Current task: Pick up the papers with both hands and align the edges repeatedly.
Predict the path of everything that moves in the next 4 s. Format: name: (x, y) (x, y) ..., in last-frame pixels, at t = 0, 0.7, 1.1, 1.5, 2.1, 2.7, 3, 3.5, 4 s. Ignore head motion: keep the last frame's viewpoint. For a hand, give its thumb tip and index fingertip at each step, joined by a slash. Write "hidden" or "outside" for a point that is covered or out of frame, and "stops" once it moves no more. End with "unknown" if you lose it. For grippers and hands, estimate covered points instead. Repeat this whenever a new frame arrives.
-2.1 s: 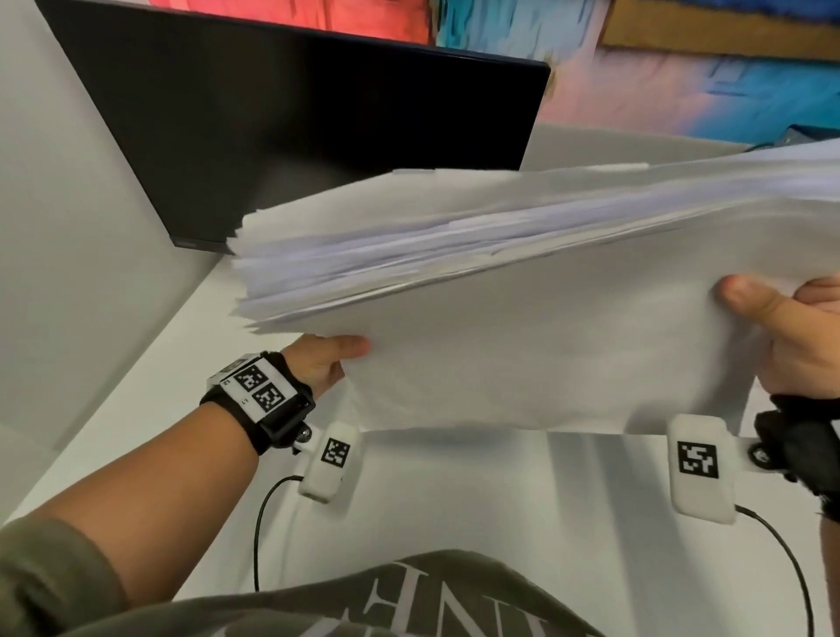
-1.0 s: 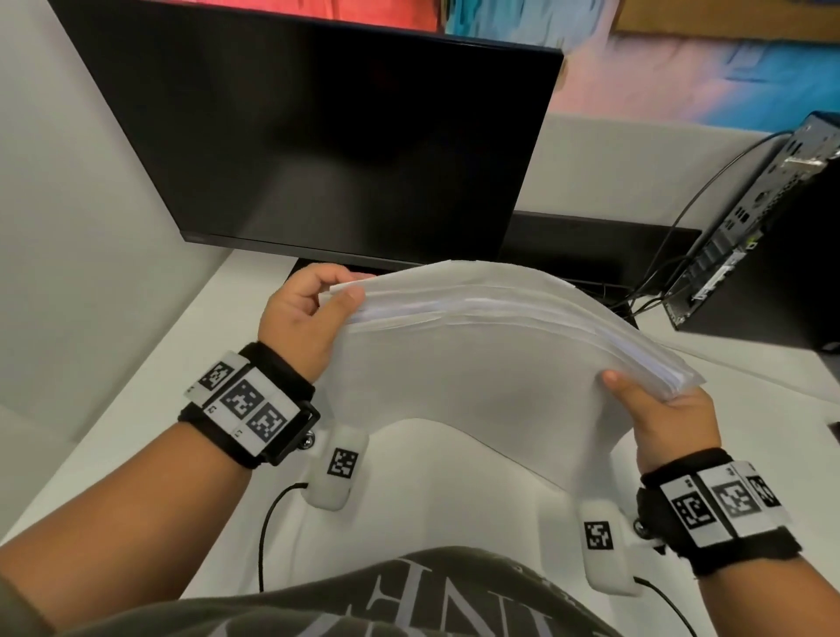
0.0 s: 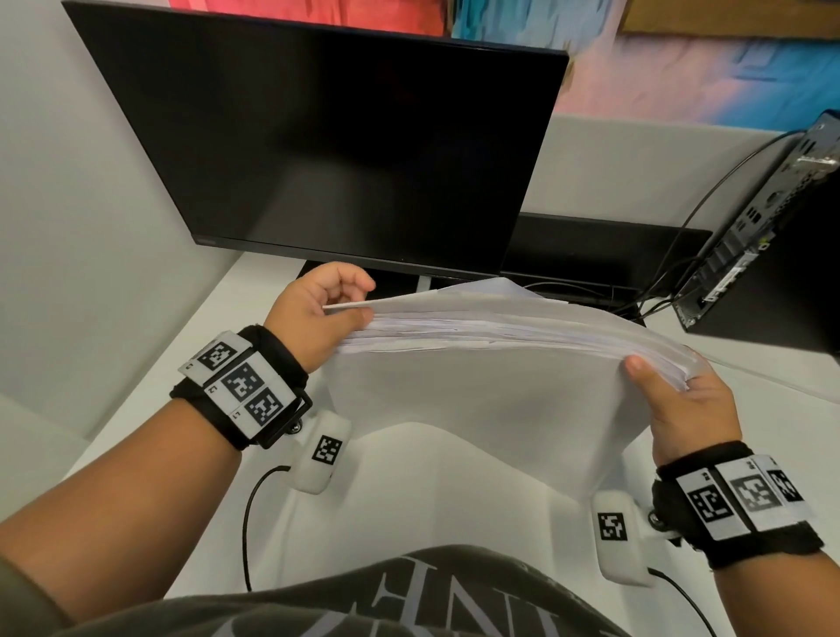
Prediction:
stack of white papers: (496, 374) (493, 377) (493, 374) (486, 370) (523, 371) (492, 353) (494, 359) stops
left hand: (371, 313)/(377, 295) (375, 305)/(367, 293) (366, 369)/(374, 290) (369, 351)/(336, 270) (338, 343)/(329, 317) (389, 345)/(376, 320) (364, 295)/(361, 284) (361, 291)/(370, 295) (392, 355)/(362, 291)
right hand: (628, 355)/(644, 343) (628, 351)/(639, 343) (630, 351)/(638, 344) (590, 404)/(600, 369) (652, 365)/(656, 339) (588, 383)/(611, 365) (650, 333)/(662, 322) (642, 332)/(638, 331) (590, 404)/(621, 340)

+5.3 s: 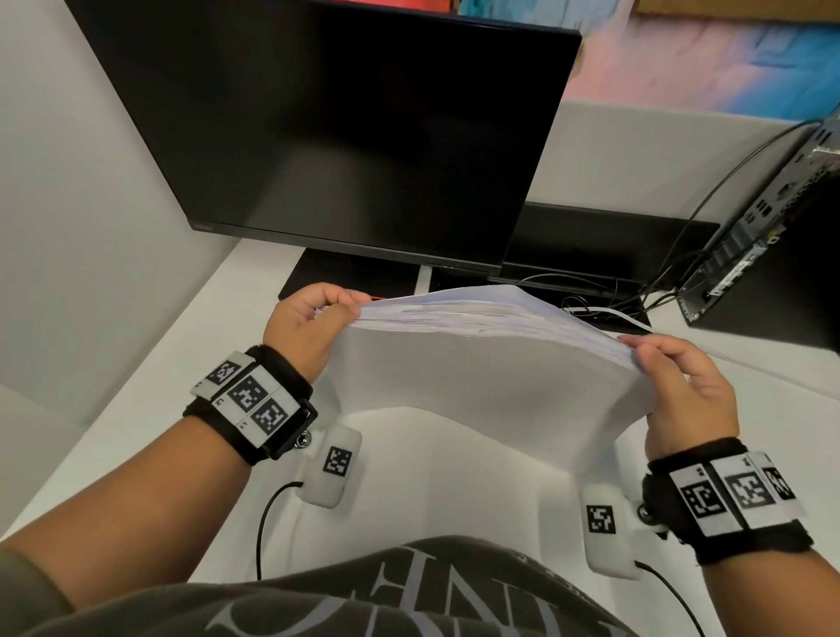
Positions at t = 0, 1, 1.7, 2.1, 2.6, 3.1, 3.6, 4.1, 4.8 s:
stack of white papers: (486, 368) (480, 389) (486, 386) (504, 346) (513, 327) (510, 327) (515, 333) (512, 332) (524, 330)
left hand: (356, 307)/(365, 313) (374, 363)/(357, 325) (490, 337)/(490, 327) (441, 310)/(422, 316) (429, 303)/(422, 273) (429, 261)/(439, 220) (433, 259)/(434, 206) (427, 243)/(445, 217) (450, 267)/(467, 225)
right hand: (637, 347)/(628, 349) (611, 417)/(617, 367) (543, 374)/(566, 359) (624, 351)/(630, 310) (610, 292)/(627, 253) (671, 272)/(698, 252) (659, 258)/(674, 248) (615, 416)/(635, 262) (627, 259)/(688, 211)

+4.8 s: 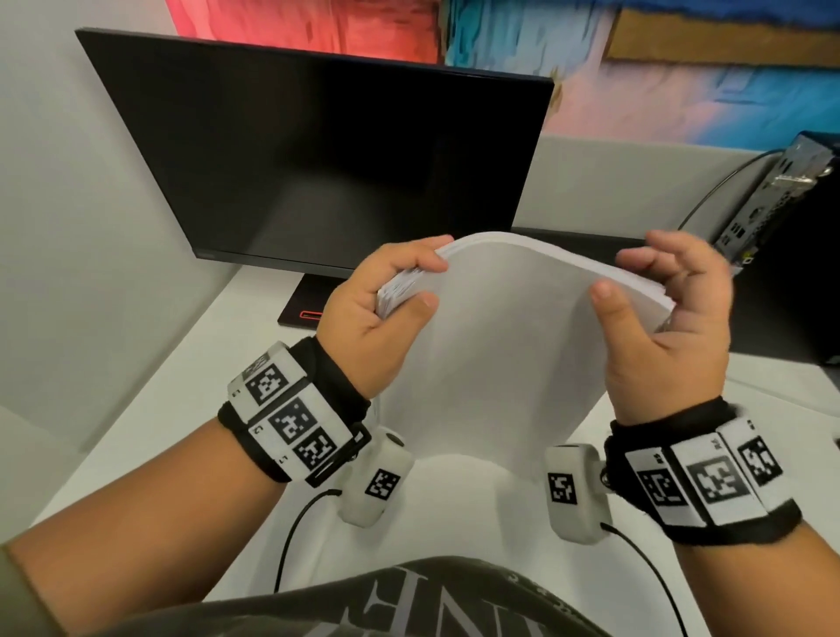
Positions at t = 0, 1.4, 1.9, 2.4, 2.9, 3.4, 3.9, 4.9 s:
stack of white papers: (505, 348) (505, 362) (500, 374) (516, 362) (525, 360) (527, 282) (491, 387) (494, 390)
left hand: (437, 291)/(450, 253) (431, 297)/(419, 244) (446, 311)/(437, 280) (456, 294)/(463, 272) (432, 384)/(418, 367) (367, 286)/(355, 265) (385, 338)/(370, 321) (399, 369)/(385, 348)
right hand: (598, 281)/(646, 239) (647, 288)/(663, 246) (653, 295)/(651, 282) (563, 311)/(611, 225) (616, 300)/(626, 286) (655, 323)/(668, 313) (607, 381)/(613, 369) (579, 401)/(602, 386)

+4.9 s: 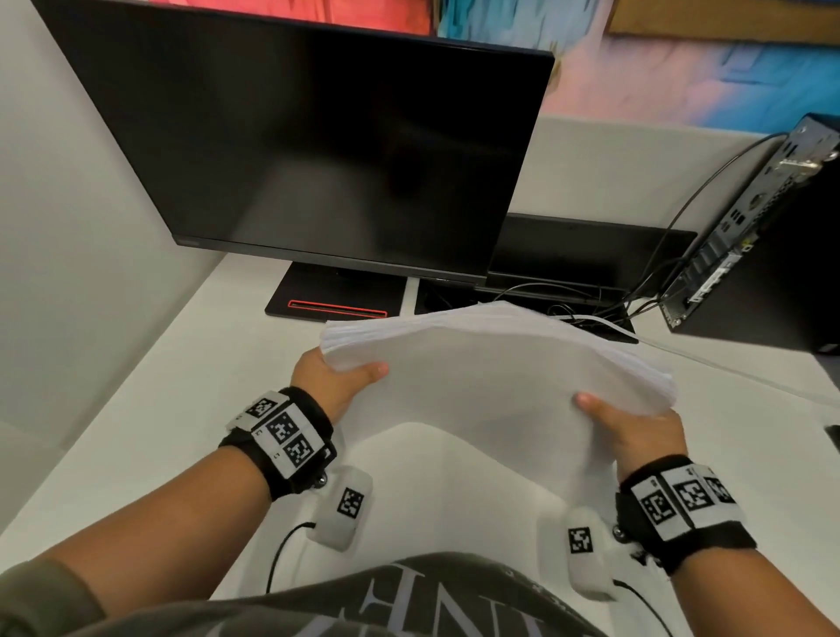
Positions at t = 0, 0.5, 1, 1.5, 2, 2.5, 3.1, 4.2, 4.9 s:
stack of white papers: (488, 384) (490, 356) (488, 377) (493, 372) (475, 402) (531, 322) (496, 305) (500, 341) (499, 351)
left hand: (390, 362)/(375, 341) (391, 341)/(384, 327) (348, 299)/(369, 301) (397, 353)/(382, 331) (366, 333)/(328, 297) (466, 301)/(445, 287) (412, 315)/(404, 301) (430, 280)/(424, 254) (436, 319)/(429, 278)
right hand: (575, 394)/(599, 379) (587, 375)/(603, 367) (651, 338)/(631, 350) (572, 381)/(597, 372) (583, 385)/(600, 354) (572, 341)/(596, 330) (560, 307)/(597, 268) (621, 274)/(644, 237) (553, 366)/(561, 314)

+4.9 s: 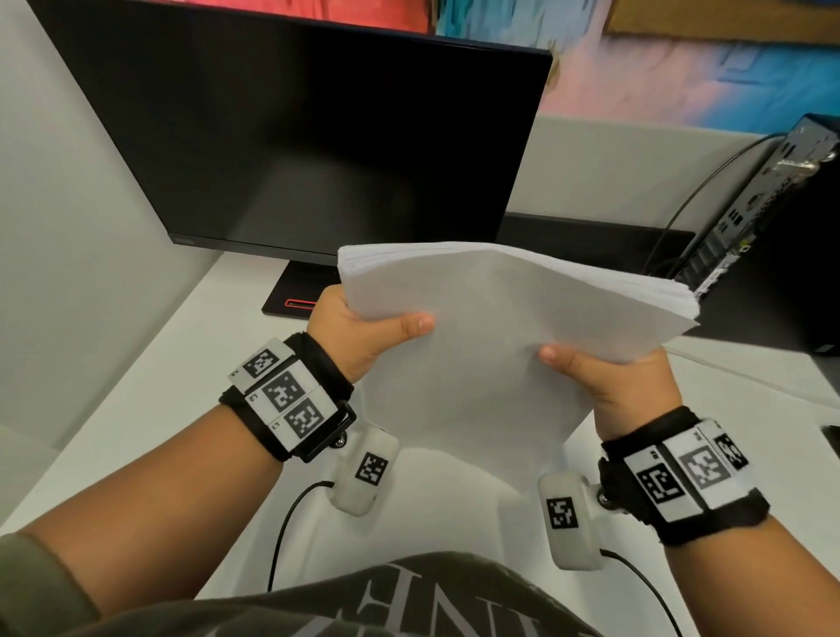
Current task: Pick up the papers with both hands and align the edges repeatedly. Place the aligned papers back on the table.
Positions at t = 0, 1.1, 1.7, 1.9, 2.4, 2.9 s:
stack of white papers: (496, 352) (503, 350) (488, 428) (480, 424) stops
left hand: (432, 320)/(426, 278) (443, 406)/(433, 380) (462, 434)/(420, 426) (437, 427)/(414, 413) (438, 414)/(401, 408) (431, 410)/(399, 403)
right hand: (550, 367)/(559, 314) (531, 387)/(548, 371) (510, 421)/(525, 426) (512, 409)/(527, 413) (531, 413)/(551, 421) (546, 421)/(554, 426)

